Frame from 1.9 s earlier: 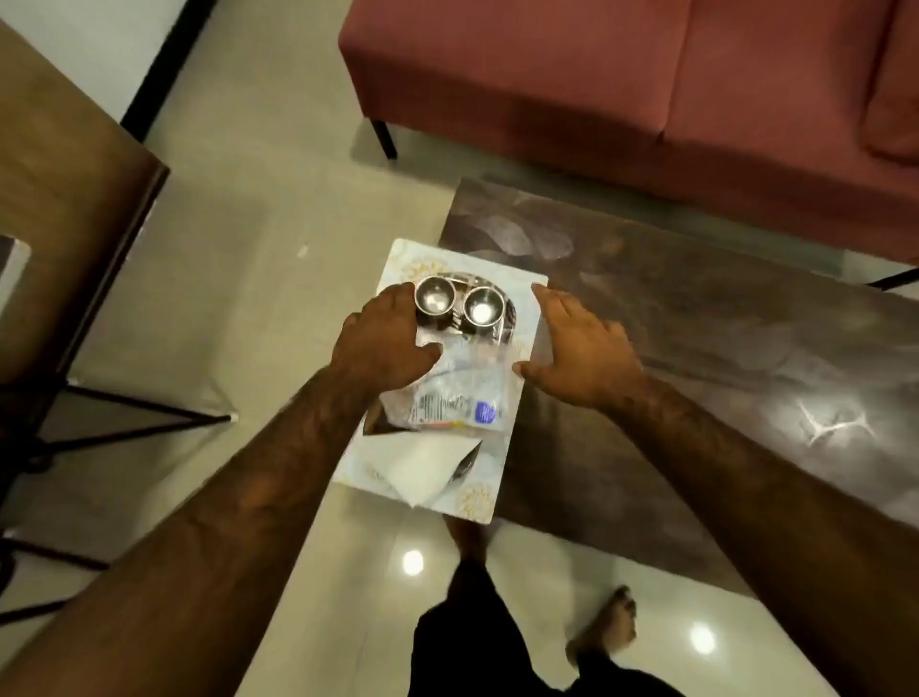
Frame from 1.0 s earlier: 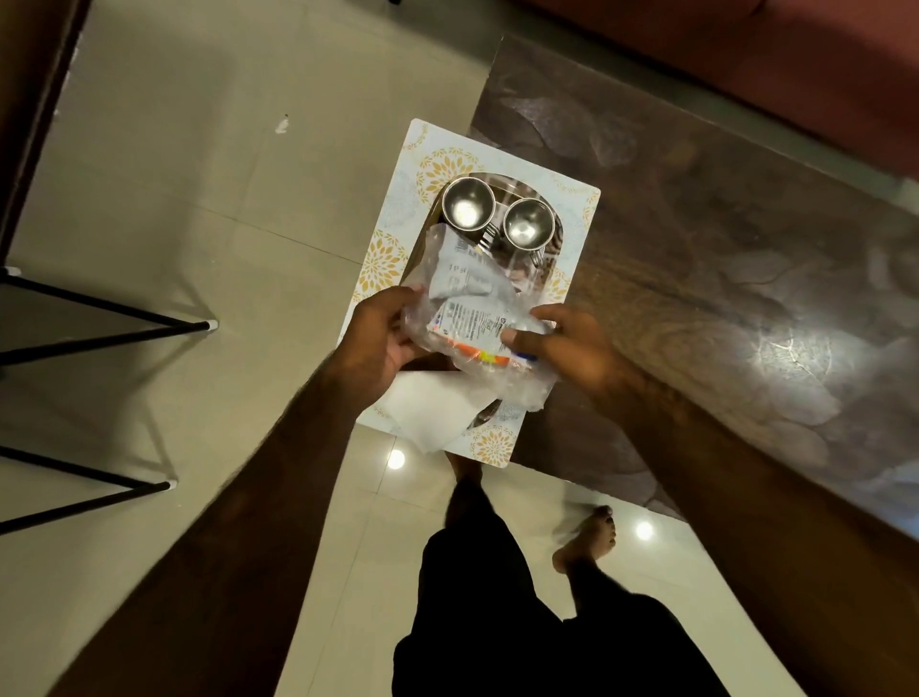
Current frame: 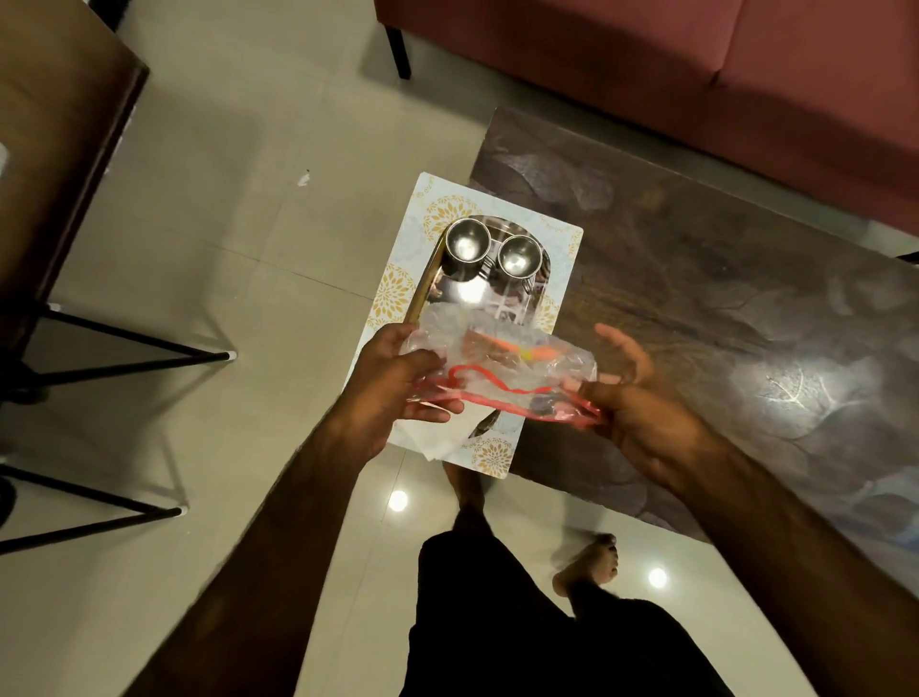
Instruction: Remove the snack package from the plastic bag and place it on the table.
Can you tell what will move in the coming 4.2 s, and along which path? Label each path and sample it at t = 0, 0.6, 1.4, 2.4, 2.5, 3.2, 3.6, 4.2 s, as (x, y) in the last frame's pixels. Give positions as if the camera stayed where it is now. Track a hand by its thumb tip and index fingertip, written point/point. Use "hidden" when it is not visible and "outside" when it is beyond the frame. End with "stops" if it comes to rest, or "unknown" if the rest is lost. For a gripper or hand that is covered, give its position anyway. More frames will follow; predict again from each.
clear zip bag with red seal: (500, 366) (530, 362) (540, 351) (520, 344) (507, 346) (476, 374) (505, 358) (497, 363)
orange Kurkure snack packet: (510, 349) (526, 365) (508, 332) hidden hidden (585, 321) (696, 288) (590, 332)
pink Tedhe Medhe snack packet: hidden hidden (512, 352) hidden hidden (465, 367) (484, 356) (492, 353)
left hand: (439, 351)/(438, 335) (494, 370)/(502, 308) (467, 356)/(477, 265) (465, 351)/(474, 253) (458, 350)/(470, 255) (447, 363)/(469, 288) (440, 356)/(463, 282) (442, 358)/(459, 280)
right hand: (564, 387)/(589, 329) (572, 333)/(561, 328) (597, 380)/(620, 283) (497, 356)/(471, 317) (492, 345)/(477, 323) (571, 331)/(562, 290) (699, 265)/(688, 252) (585, 326)/(580, 326)

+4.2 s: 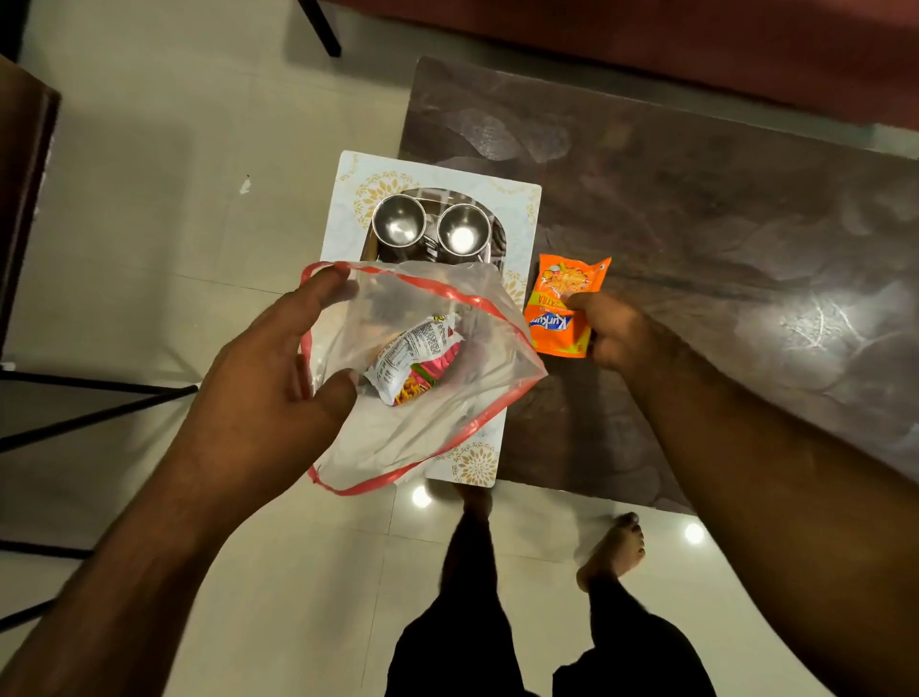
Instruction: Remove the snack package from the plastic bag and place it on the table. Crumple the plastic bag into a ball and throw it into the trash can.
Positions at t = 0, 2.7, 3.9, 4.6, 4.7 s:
clear zip bag with red seal: (419, 374) (415, 371) (415, 397) (512, 385) (554, 399)
pink Tedhe Medhe snack packet: (416, 359) (468, 388) (540, 362) stops
left hand: (352, 376)/(352, 271) (366, 338)/(323, 334) (326, 401)/(314, 388) (516, 352)/(525, 317) (527, 361)/(563, 341)
right hand: (558, 298)/(555, 299) (458, 389)/(449, 351) (528, 358)/(529, 338) (499, 444)/(488, 392) (526, 461)/(520, 399)

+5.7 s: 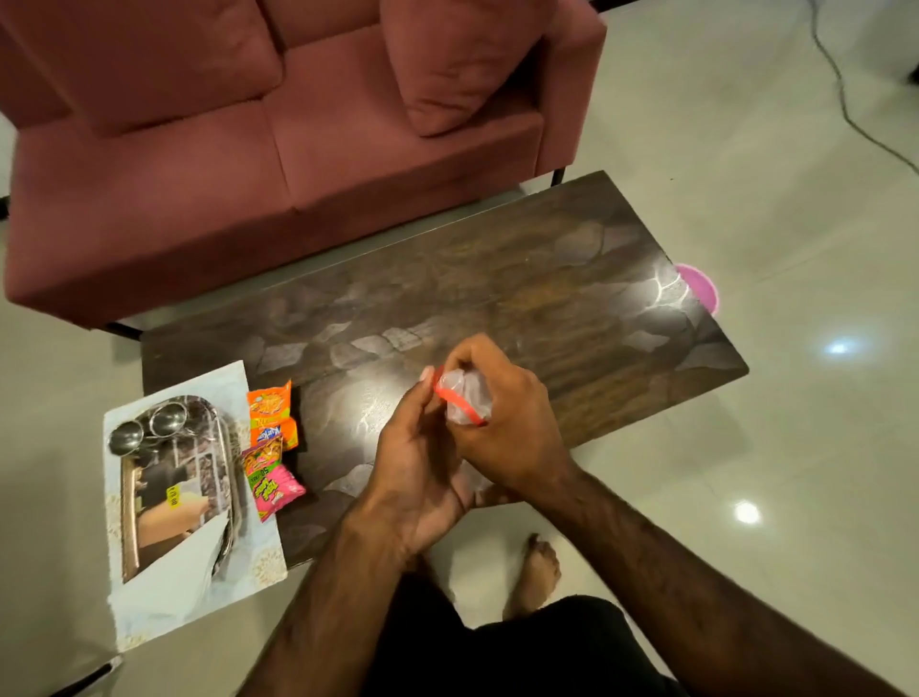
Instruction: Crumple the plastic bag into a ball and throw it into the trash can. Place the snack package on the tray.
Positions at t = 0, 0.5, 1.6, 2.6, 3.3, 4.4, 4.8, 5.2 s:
clear zip bag with red seal: (462, 397) (486, 355) (744, 258) (719, 250) hidden hidden hidden hidden
left hand: (444, 371)/(497, 379) (493, 339)/(516, 327) (735, 240)/(745, 228) (700, 283)/(710, 261) (599, 275)/(592, 252) (205, 479)/(196, 460) (241, 488)/(239, 478) (251, 493)/(253, 480)
right hand: (443, 398)/(448, 378) (471, 379)/(462, 309) (752, 261)/(759, 232) (734, 289)/(743, 259) (666, 289)/(651, 257) (265, 445)/(254, 440) (287, 451)/(279, 441) (258, 478)/(267, 476)

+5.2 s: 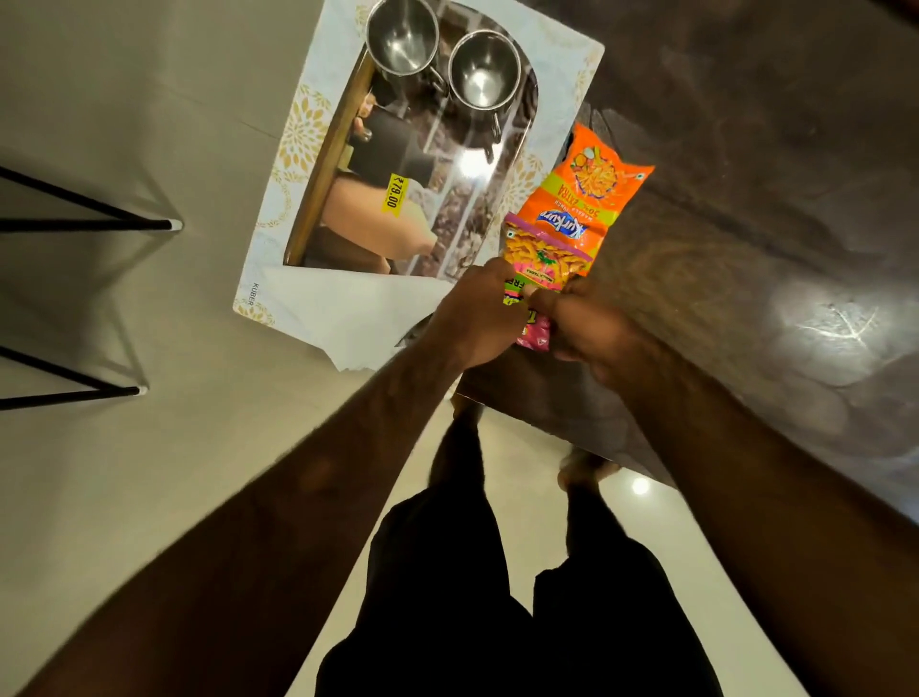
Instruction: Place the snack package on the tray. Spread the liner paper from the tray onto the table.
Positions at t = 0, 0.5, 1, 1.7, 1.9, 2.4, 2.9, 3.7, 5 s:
orange Kurkure snack packet: (586, 194) (586, 194) (586, 194) (562, 227) (489, 215) (472, 209) (468, 210) (497, 215) (513, 215)
pink Tedhe Medhe snack packet: (537, 276) (514, 275) (370, 182) (376, 174) (378, 176) (366, 180) (366, 180) (404, 190) hidden
white liner mat with gold floral pattern: (416, 180) (416, 180) (416, 180) (416, 180) (416, 180) (416, 180) (426, 181) (339, 144) (326, 45)
shiny steel tray: (414, 180) (414, 180) (414, 180) (414, 180) (414, 180) (414, 180) (414, 181) (454, 197) (486, 177)
small steel cup: (402, 36) (402, 36) (402, 36) (402, 36) (402, 36) (402, 36) (402, 36) (450, 42) hidden
small steel cup: (484, 70) (484, 70) (484, 70) (484, 70) (484, 70) (484, 70) (484, 70) (534, 83) hidden
left hand: (516, 308)/(514, 277) (492, 274)/(468, 240) (346, 182)/(340, 162) (357, 170)/(334, 136) (354, 173)/(330, 135) (289, 130)/(295, 128) (316, 163)/(298, 154) (255, 122)/(241, 93) unknown
right hand: (527, 287)/(526, 284) (503, 289)/(503, 274) (589, 215)/(606, 216) (558, 244)/(560, 219) (488, 233)/(495, 216) (510, 220)/(506, 222) (479, 217)/(476, 214) (507, 216)/(498, 208) outside

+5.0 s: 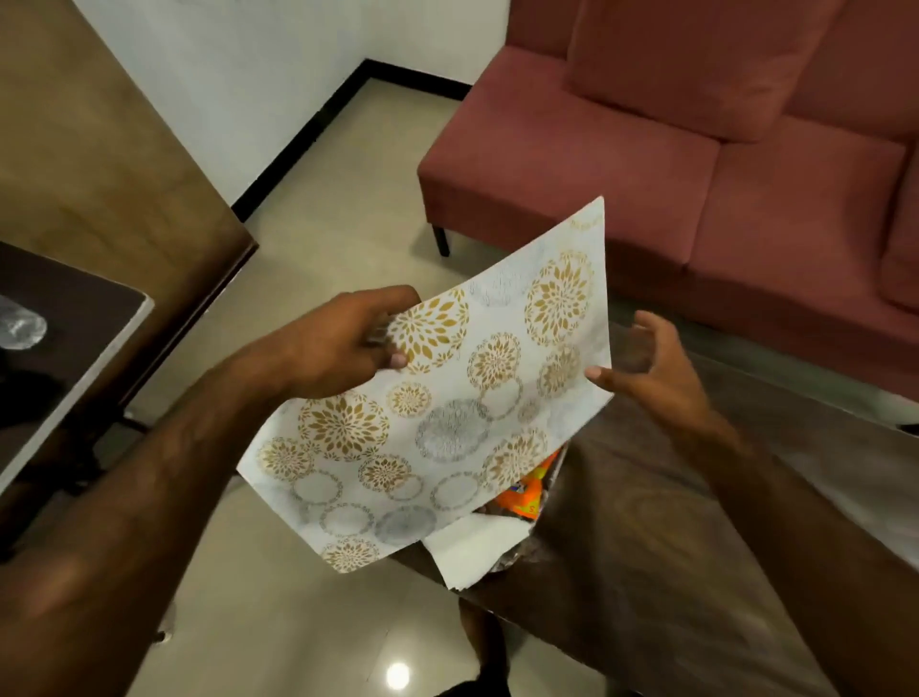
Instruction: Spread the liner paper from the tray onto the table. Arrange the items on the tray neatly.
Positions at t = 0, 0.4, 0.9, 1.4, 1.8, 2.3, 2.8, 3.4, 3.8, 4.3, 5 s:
orange Kurkure snack packet: (528, 489) (528, 489) (528, 489) (528, 489) (528, 489) (528, 489) (528, 489) (528, 489) (528, 489) (528, 489) (567, 483)
pink Tedhe Medhe snack packet: hidden hidden (465, 451) (465, 451) (465, 451) (465, 451) (465, 451) (465, 451) (465, 451) (465, 451) (503, 470)
white liner mat with gold floral pattern: (452, 410) (540, 427) (701, 493) (808, 532) (798, 536) (771, 511) (767, 509) (782, 505) stops
shiny steel tray: (517, 525) (517, 525) (517, 525) (517, 525) (517, 525) (517, 525) (517, 525) (517, 525) (517, 525) (499, 461) (536, 477)
small steel cup: hidden hidden hidden (505, 388) (505, 388) (505, 388) (505, 388) (505, 388) (505, 388) (505, 388) (537, 394)
small steel cup: hidden hidden hidden (547, 405) (547, 405) (547, 405) (547, 405) (547, 405) (547, 405) (547, 405) (587, 413)
white plastic basket: hidden hidden hidden hidden (587, 459) (587, 459) (587, 459) (587, 459) hidden hidden (461, 452)
left hand: (413, 357)/(424, 337) (477, 370)/(477, 356) (550, 368)/(549, 344) (752, 465)/(749, 425) (765, 477)/(750, 447) (736, 459)/(713, 414) (775, 545)/(773, 472) (746, 522)/(742, 473) (620, 476)/(628, 470) (425, 451)/(432, 451) (442, 466)/(441, 456)
right hand: (584, 373)/(630, 318) (735, 396)/(723, 384) outside outside outside outside (868, 570)/(900, 530) (831, 566)/(836, 529) (644, 535)/(637, 517) (543, 485)/(539, 476) (592, 511)/(575, 496)

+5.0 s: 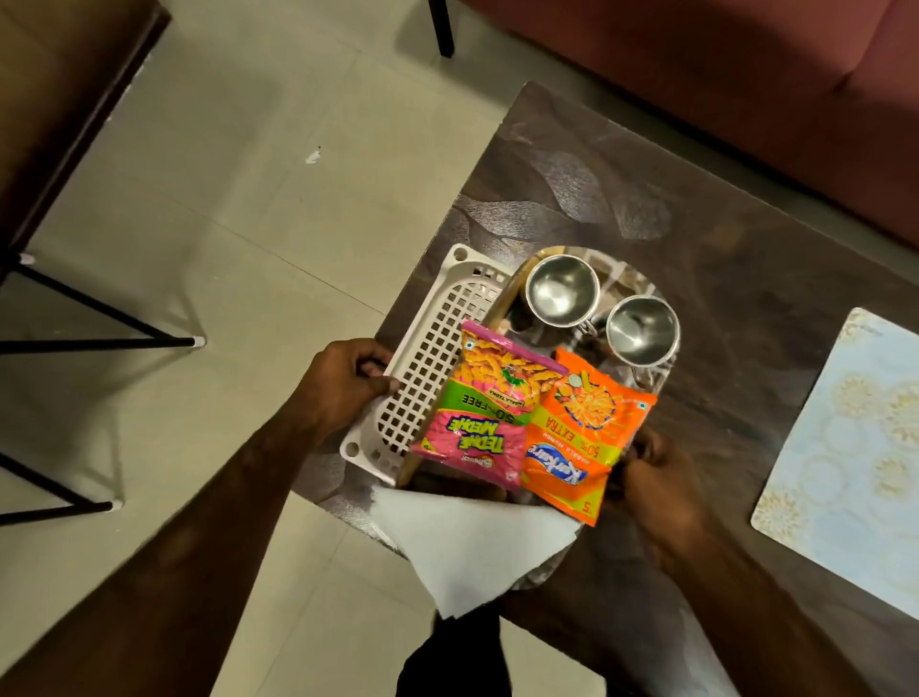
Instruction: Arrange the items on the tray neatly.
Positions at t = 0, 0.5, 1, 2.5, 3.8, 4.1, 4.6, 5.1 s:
orange Kurkure snack packet: (586, 434) (646, 487) (630, 472) (569, 468) (528, 396) stops
pink Tedhe Medhe snack packet: (488, 407) (558, 459) (546, 448) (417, 394) (428, 398) stops
shiny steel tray: (538, 417) (603, 470) (588, 452) stops
small steel cup: (561, 290) (623, 358) (601, 346) (607, 350) (618, 348) (629, 361) (623, 350) (634, 357)
small steel cup: (642, 331) (700, 392) (675, 376) (681, 381) (682, 381) (688, 383) (696, 387) (693, 390)
white plastic basket: (431, 362) (435, 374) (442, 374) (460, 365) stops
left hand: (394, 388)/(394, 372) (373, 383)/(377, 349) (377, 382)/(384, 347) (426, 381)/(388, 363) (616, 387)/(595, 317) (606, 392)/(625, 309) (628, 383)/(620, 310) (615, 397)/(608, 339)
right hand: (616, 476)/(594, 450) (672, 521)/(648, 497) (659, 503)/(639, 487) (559, 446)/(575, 423) (655, 413)/(683, 350) (654, 404)/(706, 353) (666, 404)/(707, 356) (700, 439)/(728, 409)

